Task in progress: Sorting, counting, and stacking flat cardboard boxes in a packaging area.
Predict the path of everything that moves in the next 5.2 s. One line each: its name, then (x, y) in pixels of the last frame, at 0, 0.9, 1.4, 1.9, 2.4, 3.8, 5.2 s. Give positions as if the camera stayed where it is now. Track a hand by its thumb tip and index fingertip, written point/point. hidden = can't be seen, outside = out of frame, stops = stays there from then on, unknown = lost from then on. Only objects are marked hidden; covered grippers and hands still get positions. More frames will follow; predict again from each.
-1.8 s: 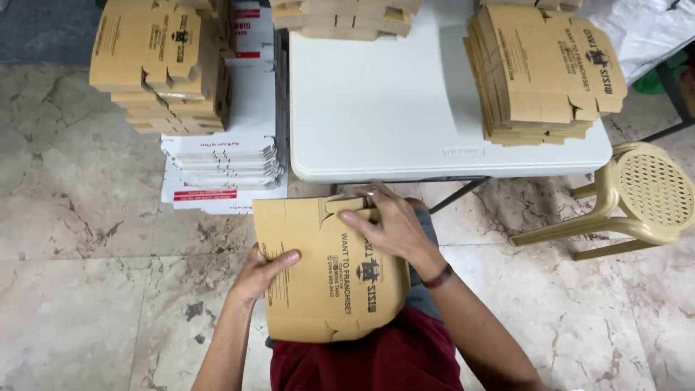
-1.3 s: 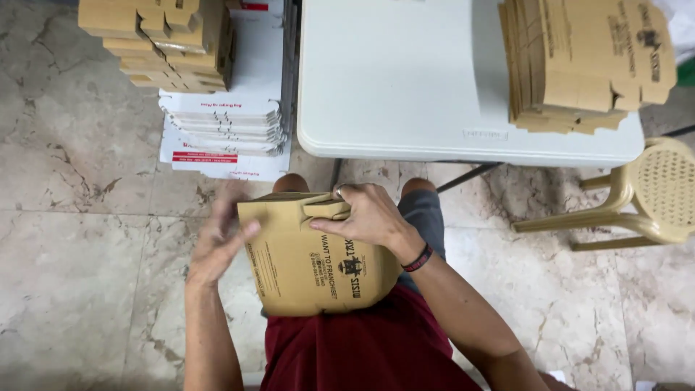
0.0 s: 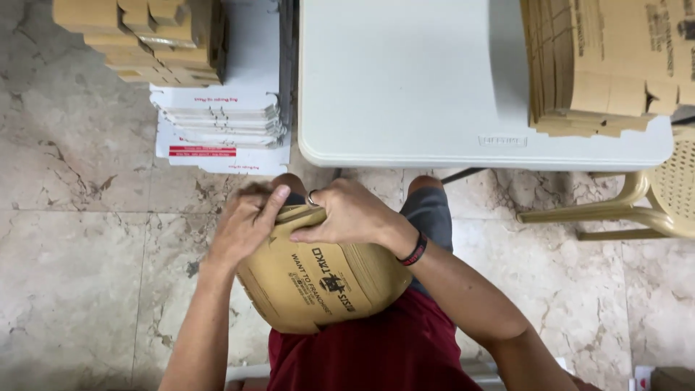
bundle of flat brown cardboard boxes: (323, 269) (328, 278) (331, 285) (325, 290) (329, 298) (330, 298) (332, 287)
left hand: (286, 192)/(275, 226) (264, 215)/(259, 250) (244, 228)/(246, 261) (233, 236)/(239, 271) (238, 245)/(247, 281) (241, 244)/(252, 280) (242, 241)/(251, 277)
right hand: (291, 244)/(321, 229) (334, 258)/(331, 211) (392, 297)/(376, 271) (384, 292)/(377, 288) (388, 301)/(379, 295) (383, 283)/(377, 284) (380, 290)/(369, 272)

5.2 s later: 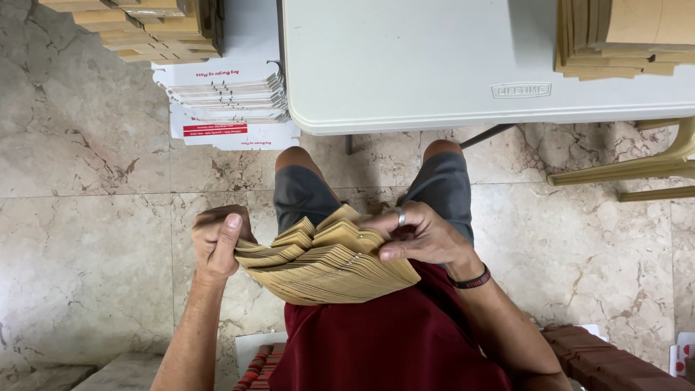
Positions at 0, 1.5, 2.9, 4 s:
right hand: (378, 260)/(367, 242) (374, 244)/(353, 240) (376, 243)/(354, 234) (369, 264)/(352, 241)

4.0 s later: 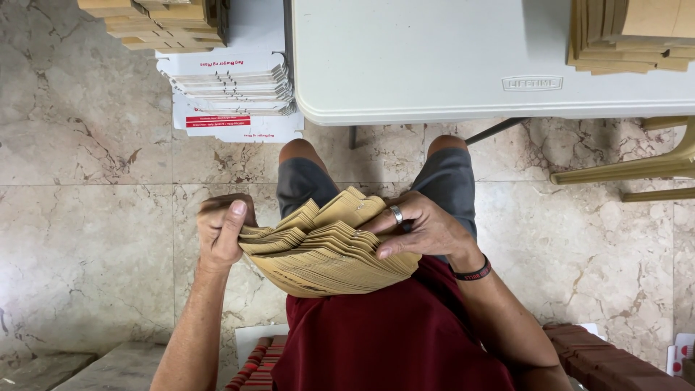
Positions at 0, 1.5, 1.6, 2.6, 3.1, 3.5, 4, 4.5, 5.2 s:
bundle of flat brown cardboard boxes: (329, 248) (316, 237) (316, 238) (319, 245) (318, 240) (316, 237) (315, 241) stops
left hand: (240, 202)/(252, 236) (243, 186)/(244, 222) (243, 187)/(245, 222) (233, 205)/(243, 239) (237, 199)/(239, 234) (241, 195)/(241, 232) (237, 210)/(246, 242) stops
right hand: (376, 255)/(358, 232) (361, 231)/(342, 219) (360, 240)/(341, 220) (357, 252)/(349, 240) (361, 232)/(354, 216) (358, 275)/(340, 216) (358, 279)/(341, 225) (358, 275)/(343, 229) (351, 243)/(359, 240)

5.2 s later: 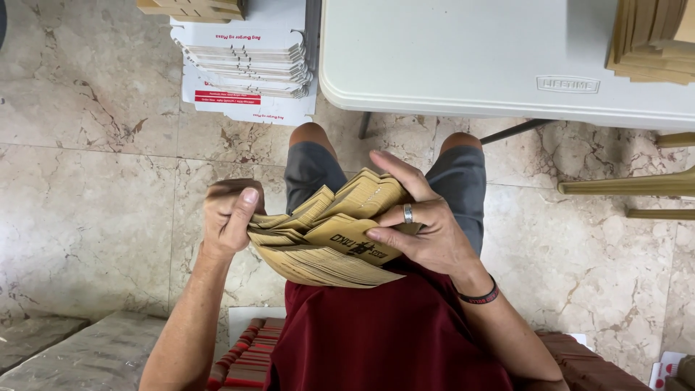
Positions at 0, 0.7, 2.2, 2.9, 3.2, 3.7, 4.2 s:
left hand: (248, 191)/(255, 223) (257, 185)/(240, 219) (262, 185)/(245, 219) (263, 189)/(245, 221) stops
right hand: (365, 234)/(373, 232) (366, 265)/(352, 219) (384, 223)/(346, 217) (368, 263)/(349, 218) (365, 223)/(355, 199) (361, 274)/(344, 224) (364, 264)/(346, 224)

